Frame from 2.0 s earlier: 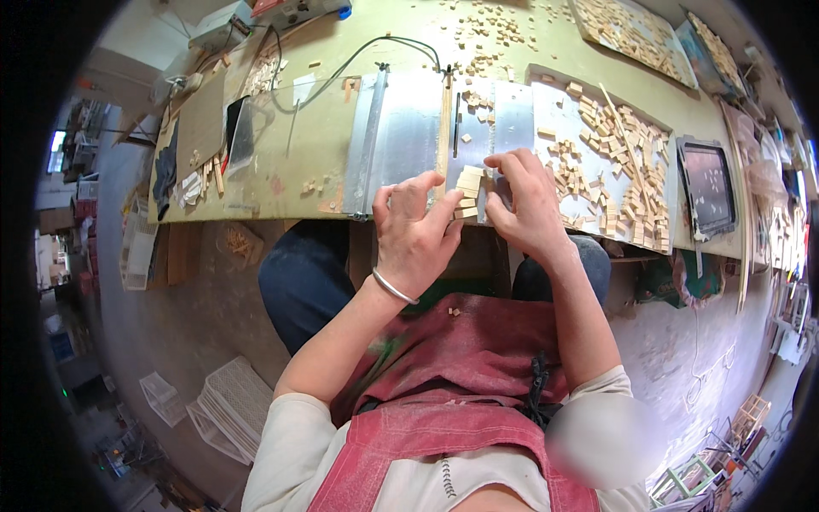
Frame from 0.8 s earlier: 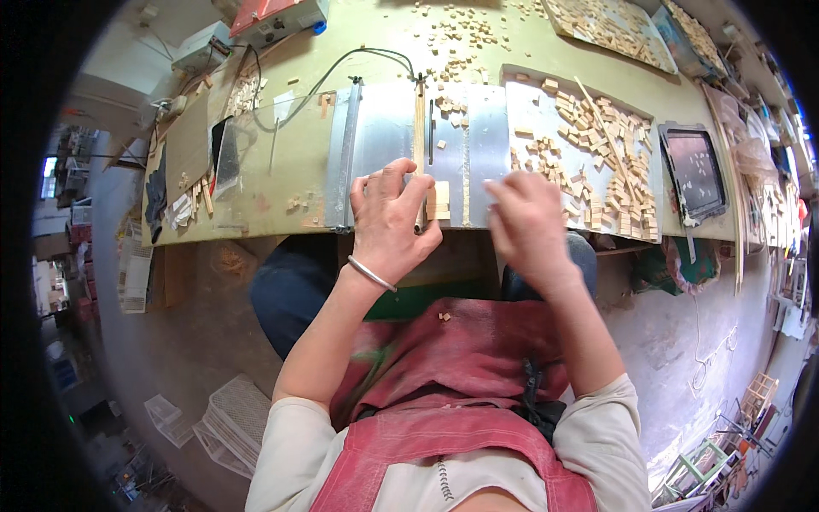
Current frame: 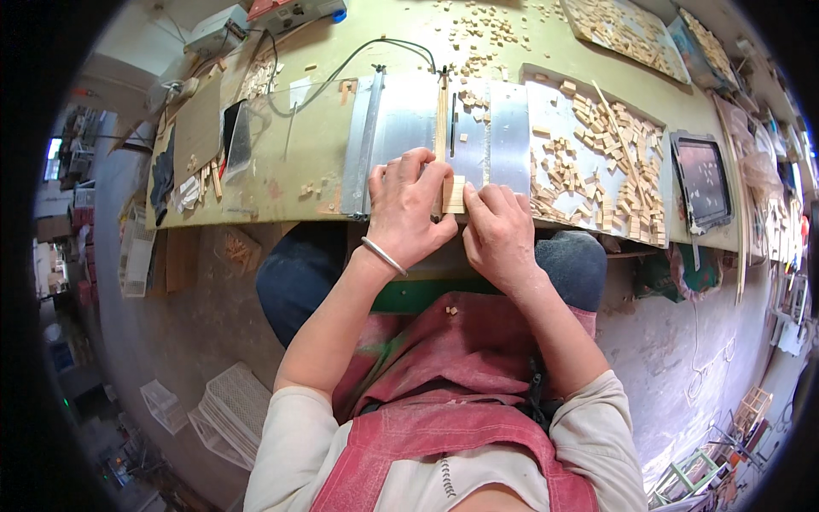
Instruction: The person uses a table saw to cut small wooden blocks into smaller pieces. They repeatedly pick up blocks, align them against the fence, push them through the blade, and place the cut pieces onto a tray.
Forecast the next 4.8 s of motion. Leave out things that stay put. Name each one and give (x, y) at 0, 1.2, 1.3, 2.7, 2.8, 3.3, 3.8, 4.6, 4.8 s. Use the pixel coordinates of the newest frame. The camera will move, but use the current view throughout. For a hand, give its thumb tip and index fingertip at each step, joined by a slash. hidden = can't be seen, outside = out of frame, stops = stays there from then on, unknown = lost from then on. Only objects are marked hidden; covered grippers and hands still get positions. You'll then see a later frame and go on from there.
row of small wooden blocks: (454, 195) (452, 193) (454, 193) (456, 147) (457, 143) (458, 136) (448, 183) (451, 165) (451, 157)
left hand: (445, 213)/(445, 173) (444, 212)/(442, 173) (442, 208)/(439, 170) (436, 161)/(439, 132) (436, 156)/(439, 127) (439, 157)/(439, 126) (437, 199)/(436, 164) (438, 179)/(440, 151) (437, 170)/(440, 141)
right hand: (470, 222)/(465, 189) (469, 215)/(466, 180) (469, 213)/(466, 178) (470, 169)/(467, 132) (470, 164)/(467, 128) (471, 155)/(468, 119) (461, 205)/(458, 168) (463, 183)/(461, 164) (462, 176)/(462, 162)

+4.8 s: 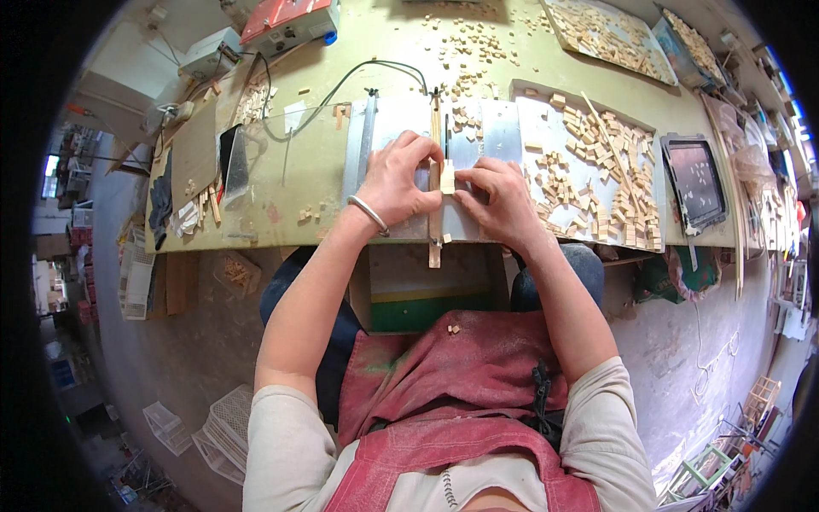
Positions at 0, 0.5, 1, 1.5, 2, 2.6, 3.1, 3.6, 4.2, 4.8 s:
row of small wooden blocks: (447, 178) (447, 156) (448, 149) (447, 190) (449, 197) (443, 194) (441, 195) (442, 194) (442, 161) (441, 176)
left hand: (433, 191)/(435, 162) (435, 173)/(436, 143) (434, 164)/(434, 134) (435, 208)/(434, 177) (434, 212)/(430, 196) (435, 207)/(435, 182) (434, 209)/(433, 184) (434, 206)/(432, 182) (436, 176)/(431, 152) (436, 191)/(431, 167)
right hand: (458, 196)/(457, 182) (458, 175)/(456, 163) (458, 166)/(457, 146) (456, 209)/(461, 181) (456, 209)/(458, 184) (450, 213)/(453, 202) (449, 212)/(452, 204) (456, 211)/(459, 209) (512, 194)/(512, 194) (505, 198)/(504, 197)

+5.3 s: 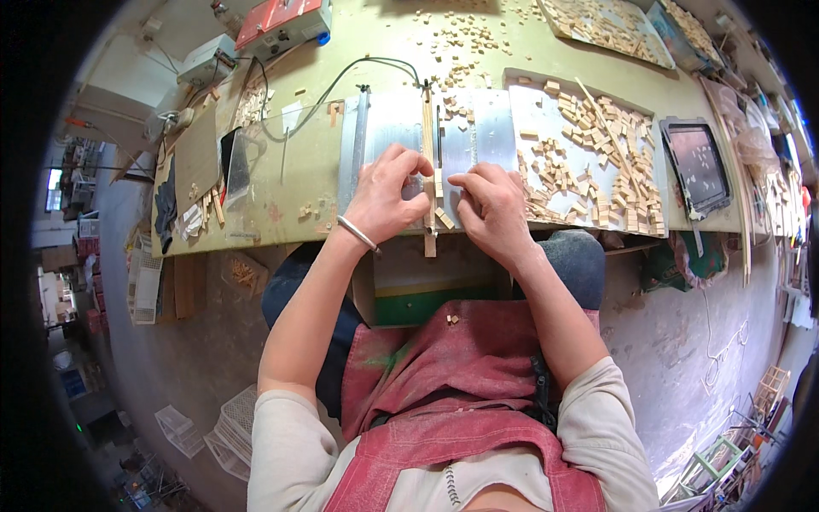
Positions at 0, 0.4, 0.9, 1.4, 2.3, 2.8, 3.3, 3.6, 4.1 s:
row of small wooden blocks: hidden hidden hidden hidden (593, 198) (593, 198) (591, 199) (591, 200) (553, 209)
left hand: (421, 193)/(421, 175) (414, 189)/(422, 173) (404, 218)/(418, 217) (316, 256)/(310, 236) (324, 255)/(317, 235) (326, 255)/(320, 235) (328, 255)/(323, 234) (329, 256)/(325, 234) (326, 252)/(317, 232)
right hand: (463, 198)/(453, 186) (457, 193)/(447, 178) (461, 271)/(456, 264) (614, 222)/(615, 213) (595, 213)/(601, 188) (592, 208)/(601, 184) (591, 210)/(599, 192) (591, 211)/(601, 195) (557, 226)/(570, 200)

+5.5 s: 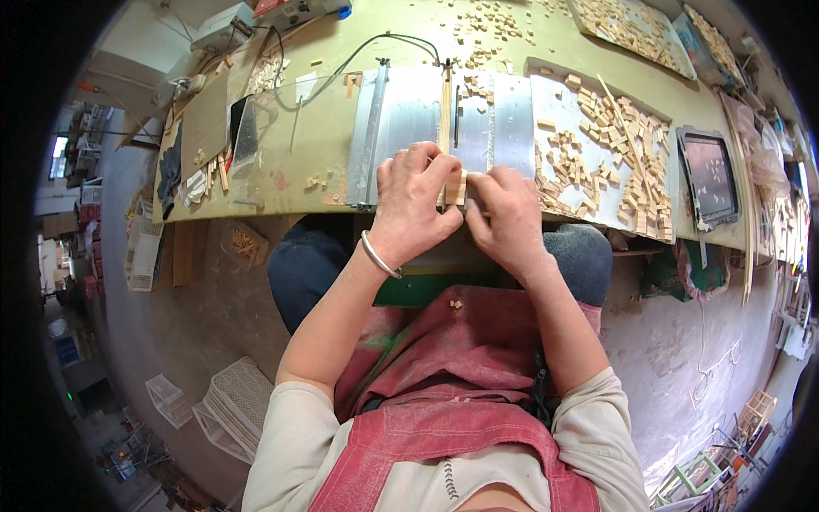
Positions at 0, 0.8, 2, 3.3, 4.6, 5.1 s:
row of small wooden blocks: (456, 187) (456, 187) (457, 167) (459, 131) (473, 163) (452, 172)
left hand: (452, 203)/(453, 169) (452, 204)/(451, 169) (440, 178)/(442, 150) (445, 142)/(443, 115) (441, 177)/(448, 168) (440, 186)/(442, 154)
right hand: (473, 200)/(471, 183) (469, 208)/(470, 174) (470, 185)/(469, 153) (471, 147)/(474, 119) (482, 180)/(489, 151) (459, 189)/(462, 160)

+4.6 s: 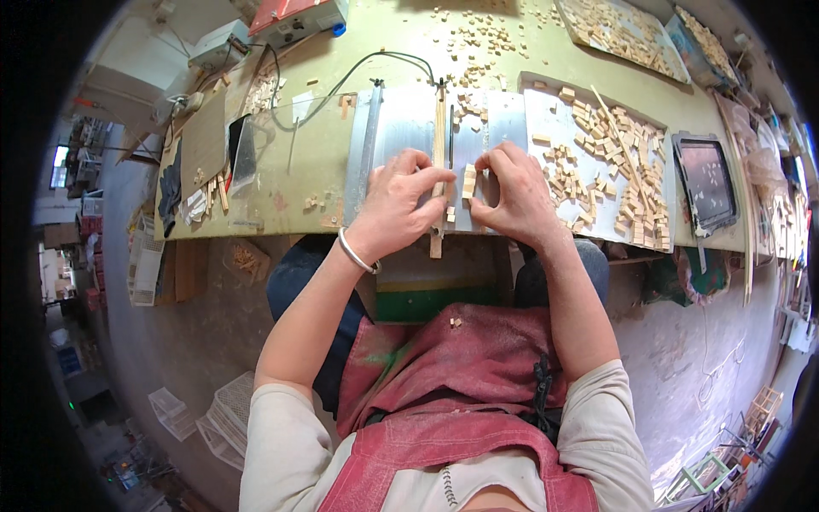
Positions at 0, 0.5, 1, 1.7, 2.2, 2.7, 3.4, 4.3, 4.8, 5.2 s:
row of small wooden blocks: (468, 182) (448, 191) (448, 180) (449, 157) (448, 146) (445, 198) hidden hidden hidden hidden
left hand: (437, 197)/(444, 187) (436, 205)/(438, 174) (439, 192)/(437, 164) (438, 172)/(438, 144) (442, 160)/(439, 133) (432, 207)/(433, 179) (404, 258)/(410, 239) (404, 272)/(409, 257) stops
right hand: (478, 199)/(484, 169) (455, 209)/(458, 179) (492, 186)/(502, 147) (552, 153)/(568, 124) (560, 150)/(574, 124) (669, 202)/(675, 191) (647, 220)/(649, 215) (622, 216)/(631, 190) stops

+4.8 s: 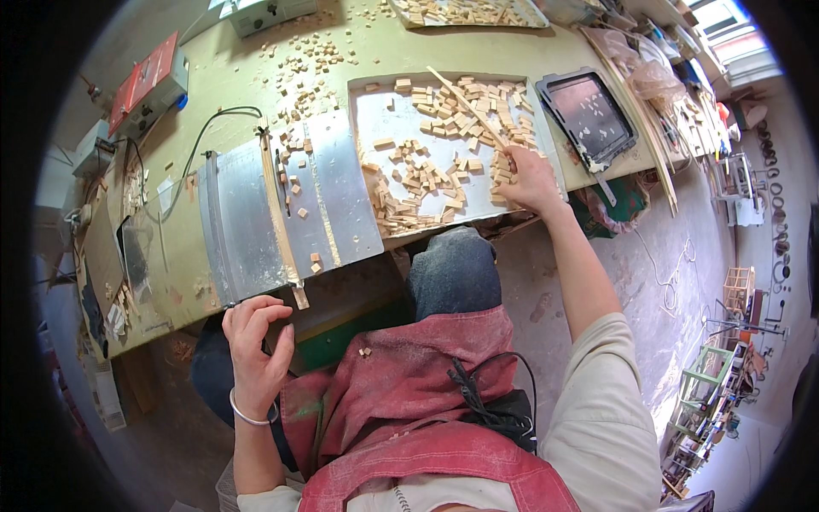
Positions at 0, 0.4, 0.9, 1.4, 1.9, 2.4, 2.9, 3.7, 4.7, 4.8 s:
row of small wooden blocks: (500, 173) (500, 171) (499, 172) (500, 174) (361, 215) (312, 239) (312, 240) (312, 245) (309, 238) (310, 236)
long thin wooden stick: (472, 109) (472, 109) (472, 109) (472, 109) (472, 109) (472, 109) (467, 103) (407, 203) (385, 140) (393, 139)
left hand: (285, 331)/(283, 315) (287, 330)/(285, 314) (286, 330)/(283, 315) (284, 326)/(279, 310) (338, 289)/(322, 244) (304, 280)/(281, 245) (313, 262)/(296, 230) (309, 266)/(298, 236) (306, 259)/(295, 230) (307, 257)/(296, 226)
right hand: (501, 184)/(505, 155) (504, 181)/(505, 155) (501, 179)/(505, 154) (501, 176)/(504, 150) (372, 231)/(358, 193) (326, 249)/(312, 216) (486, 138)/(486, 126) (487, 193)/(485, 188) (416, 178)/(409, 157) (359, 244)/(340, 225)

